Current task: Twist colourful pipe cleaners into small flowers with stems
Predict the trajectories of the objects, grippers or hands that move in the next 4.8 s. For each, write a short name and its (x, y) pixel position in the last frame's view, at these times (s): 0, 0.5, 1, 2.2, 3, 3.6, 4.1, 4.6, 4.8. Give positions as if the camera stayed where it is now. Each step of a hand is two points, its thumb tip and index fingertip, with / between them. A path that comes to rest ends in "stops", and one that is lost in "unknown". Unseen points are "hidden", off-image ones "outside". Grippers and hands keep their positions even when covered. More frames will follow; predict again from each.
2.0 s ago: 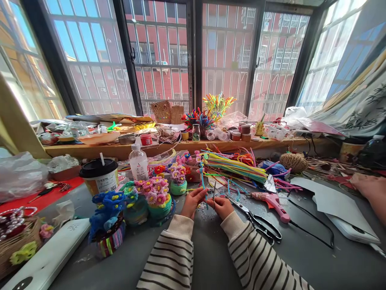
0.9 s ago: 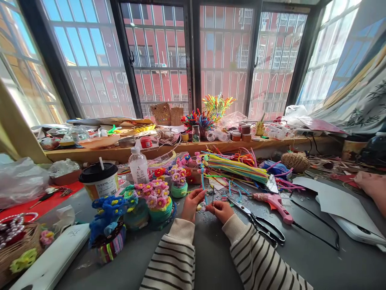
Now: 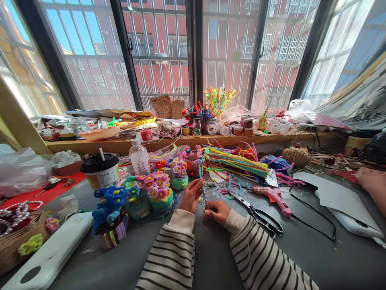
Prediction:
blue pipe cleaner stem with small pink flower: (202, 182) (198, 180) (200, 180) (200, 181) (201, 181) (199, 180) (209, 181) stops
thin dark stem stick: (206, 203) (205, 202) (205, 202) (207, 200) (206, 202) (208, 199) (219, 190) (211, 194) (210, 197)
left hand: (201, 183)/(202, 181) (198, 182)/(198, 180) (201, 183)/(200, 181) (200, 182)/(200, 181) (200, 183)/(200, 182) (199, 182)/(200, 182) (211, 190)/(211, 190) (208, 187)/(208, 186) (210, 188)/(205, 184)
right hand: (204, 212)/(208, 221) (200, 211)/(212, 219) (202, 210)/(210, 220) (202, 210)/(213, 217) (205, 213)/(211, 220) (206, 207)/(210, 218) (210, 197)/(211, 200) (209, 199)/(207, 212) (210, 201)/(207, 214)

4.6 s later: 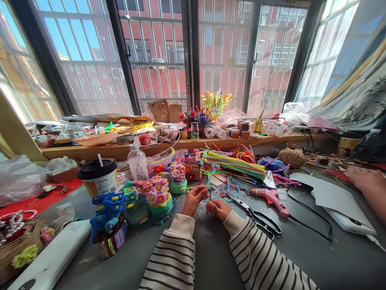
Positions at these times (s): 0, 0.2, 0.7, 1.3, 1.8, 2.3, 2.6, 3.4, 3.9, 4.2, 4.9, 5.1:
left hand: (208, 190)/(207, 189) (209, 191)/(204, 187) (209, 193)/(206, 191) (211, 194)/(208, 197) stops
right hand: (208, 202)/(207, 215) (209, 204)/(206, 217) (206, 205)/(210, 216) (208, 202)/(210, 215) (205, 204)/(215, 214) (210, 202)/(208, 214) (208, 203)/(210, 214) (211, 203)/(212, 215) (208, 203)/(215, 213) (205, 205)/(216, 213) (209, 203)/(213, 212) (206, 204)/(217, 213)

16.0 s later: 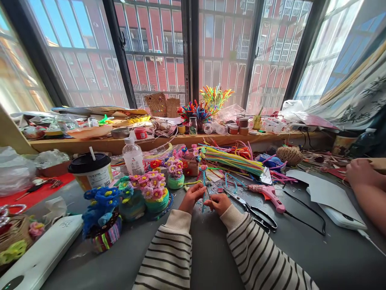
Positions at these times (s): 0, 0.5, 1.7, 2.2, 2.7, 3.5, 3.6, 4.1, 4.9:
left hand: (206, 188)/(203, 192) (208, 191)/(204, 195) (210, 195)/(205, 201) (209, 192)/(204, 198) (208, 190)/(206, 194) (208, 190)/(205, 196) (207, 189)/(204, 194) (208, 190)/(205, 195) (207, 187)/(204, 193)
right hand: (203, 201)/(213, 210) (204, 199)/(212, 210) (211, 202)/(216, 214) (204, 201)/(216, 210) stops

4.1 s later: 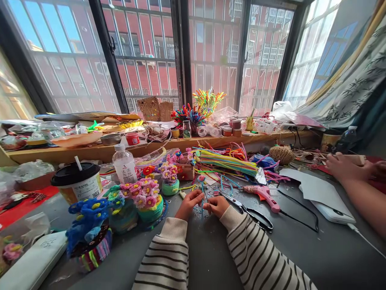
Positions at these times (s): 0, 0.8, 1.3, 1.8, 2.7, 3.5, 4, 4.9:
blue pipe cleaner stem with small pink flower: (203, 192) (201, 192) (196, 187) (196, 185) (195, 184) (190, 181) stops
thin dark stem stick: (206, 197) (208, 195) (208, 195) (206, 195) (210, 193) (200, 205) stops
left hand: (204, 195)/(201, 200) (202, 192)/(200, 198) (198, 189)/(197, 192) (199, 191)/(197, 189) (200, 192)/(197, 191) (193, 188)/(192, 186) stops
right hand: (199, 205)/(210, 214) (201, 203)/(211, 213) (199, 207)/(202, 211) (198, 208)/(199, 212) (200, 203)/(199, 207) (201, 217)/(203, 228) (201, 218)/(204, 229) (200, 217)/(207, 229)

